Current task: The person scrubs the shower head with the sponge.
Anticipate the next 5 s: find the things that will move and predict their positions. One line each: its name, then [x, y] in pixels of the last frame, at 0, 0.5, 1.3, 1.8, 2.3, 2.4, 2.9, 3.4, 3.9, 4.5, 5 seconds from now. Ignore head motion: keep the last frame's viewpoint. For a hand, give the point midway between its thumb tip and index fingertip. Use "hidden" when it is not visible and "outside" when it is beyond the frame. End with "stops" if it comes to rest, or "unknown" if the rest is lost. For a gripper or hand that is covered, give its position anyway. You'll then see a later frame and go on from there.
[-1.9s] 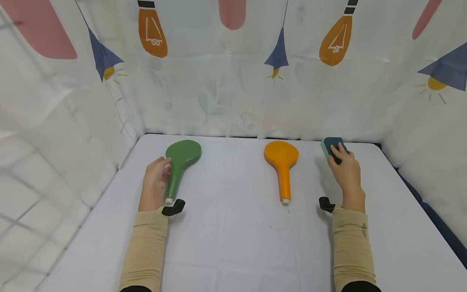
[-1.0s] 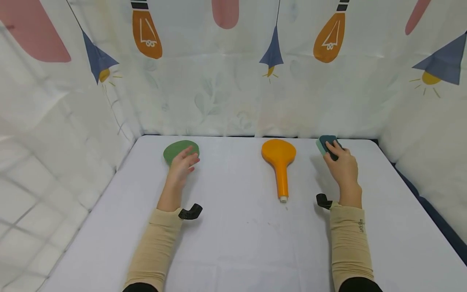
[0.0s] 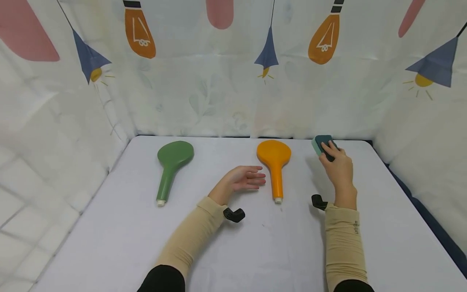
orange shower head: [275, 163] [275, 163] [269, 161] [264, 158] [252, 151] [251, 151] [247, 154] [243, 155] [241, 154] [243, 157] [246, 158]
teal sponge: [324, 147] [322, 148] [321, 148] [323, 148] [317, 145] [315, 144] [304, 144] [291, 144] [281, 144] [263, 146] [260, 147]
left hand: [254, 170] [264, 175] [262, 170] [255, 168] [239, 162] [237, 161] [231, 163] [223, 166] [222, 166] [225, 167] [227, 168]
right hand: [319, 147] [316, 148] [314, 150] [318, 149] [310, 147] [308, 146] [299, 146] [285, 149] [275, 150] [254, 156] [254, 160]

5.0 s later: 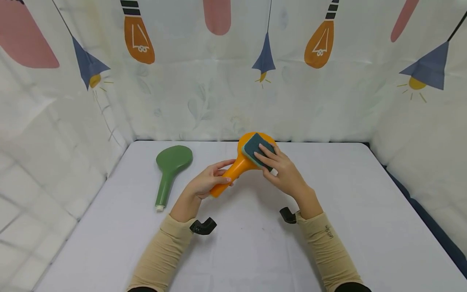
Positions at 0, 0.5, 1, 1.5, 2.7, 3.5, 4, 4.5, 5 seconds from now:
orange shower head: [244, 161] [244, 159] [245, 162] [242, 159] [249, 164] [252, 171] [255, 171] [257, 175] [251, 166]
teal sponge: [258, 150] [272, 144] [251, 155] [276, 143] [279, 144] [260, 150] [277, 147] [260, 152] [279, 145]
left hand: [226, 171] [226, 170] [227, 171] [225, 169] [230, 175] [235, 181] [236, 183] [238, 185] [233, 177]
right hand: [253, 162] [265, 153] [243, 167] [270, 151] [273, 150] [254, 159] [270, 150] [252, 160] [273, 149]

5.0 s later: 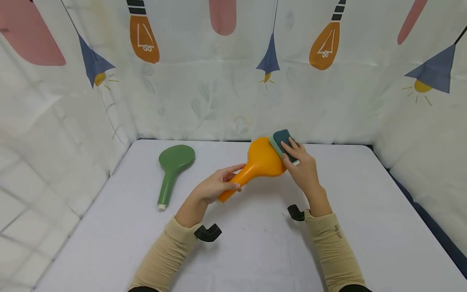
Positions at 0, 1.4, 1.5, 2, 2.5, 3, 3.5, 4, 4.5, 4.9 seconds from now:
teal sponge: [283, 146] [250, 156] [252, 155] [282, 145] [260, 153] [287, 145] [264, 150] [275, 147] [267, 150] [265, 151]
right hand: [277, 150] [243, 168] [244, 167] [275, 150] [253, 164] [280, 148] [256, 160] [269, 154] [260, 159] [258, 160]

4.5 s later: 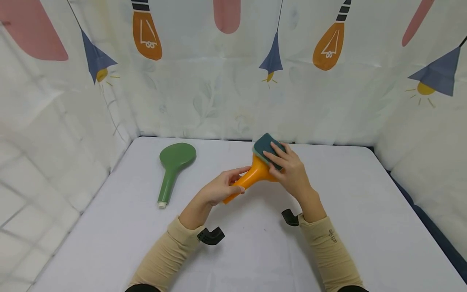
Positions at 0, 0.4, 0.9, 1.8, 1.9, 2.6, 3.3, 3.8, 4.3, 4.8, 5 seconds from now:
orange shower head: [258, 170] [260, 172] [253, 164] [252, 161] [250, 160] [246, 154] [246, 152] [249, 154] [255, 159] [253, 162] [255, 166]
teal sponge: [269, 150] [267, 151] [277, 145] [285, 145] [283, 145] [269, 145] [265, 146] [281, 142] [295, 142] [265, 148] [265, 150]
left hand: [241, 180] [242, 182] [236, 174] [235, 172] [234, 170] [230, 165] [229, 164] [231, 166] [237, 171] [237, 173] [240, 176]
right hand: [261, 159] [260, 159] [270, 151] [277, 147] [274, 149] [261, 157] [256, 160] [277, 152] [292, 146] [260, 159] [259, 161]

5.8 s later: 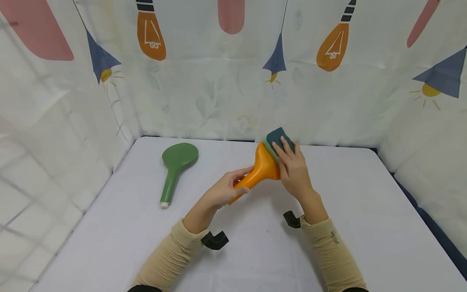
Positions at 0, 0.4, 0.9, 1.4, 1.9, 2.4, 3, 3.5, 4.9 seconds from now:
orange shower head: [260, 171] [264, 172] [264, 172] [263, 172] [262, 171] [265, 169] [257, 162] [248, 156] [249, 154]
teal sponge: [279, 144] [274, 147] [285, 145] [270, 148] [283, 145] [265, 149] [273, 146] [274, 146] [283, 144]
left hand: [245, 180] [247, 182] [247, 181] [247, 181] [247, 181] [247, 180] [242, 173] [235, 166] [231, 159]
right hand: [269, 151] [266, 157] [276, 151] [261, 157] [274, 150] [256, 163] [267, 157] [268, 157] [277, 151]

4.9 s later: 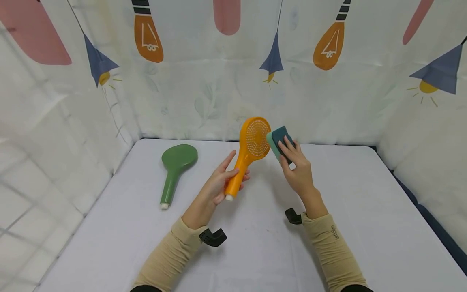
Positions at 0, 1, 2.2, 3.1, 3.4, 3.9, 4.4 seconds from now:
orange shower head: [247, 154] [251, 161] [261, 171] [257, 171] [255, 169] [258, 170] [261, 172]
teal sponge: [281, 144] [264, 151] [258, 154] [279, 148] [265, 152] [269, 149] [289, 144]
left hand: [229, 160] [236, 165] [246, 175] [244, 174] [242, 172] [244, 175] [247, 177]
right hand: [275, 150] [254, 163] [250, 165] [268, 153] [253, 162] [258, 159] [277, 150]

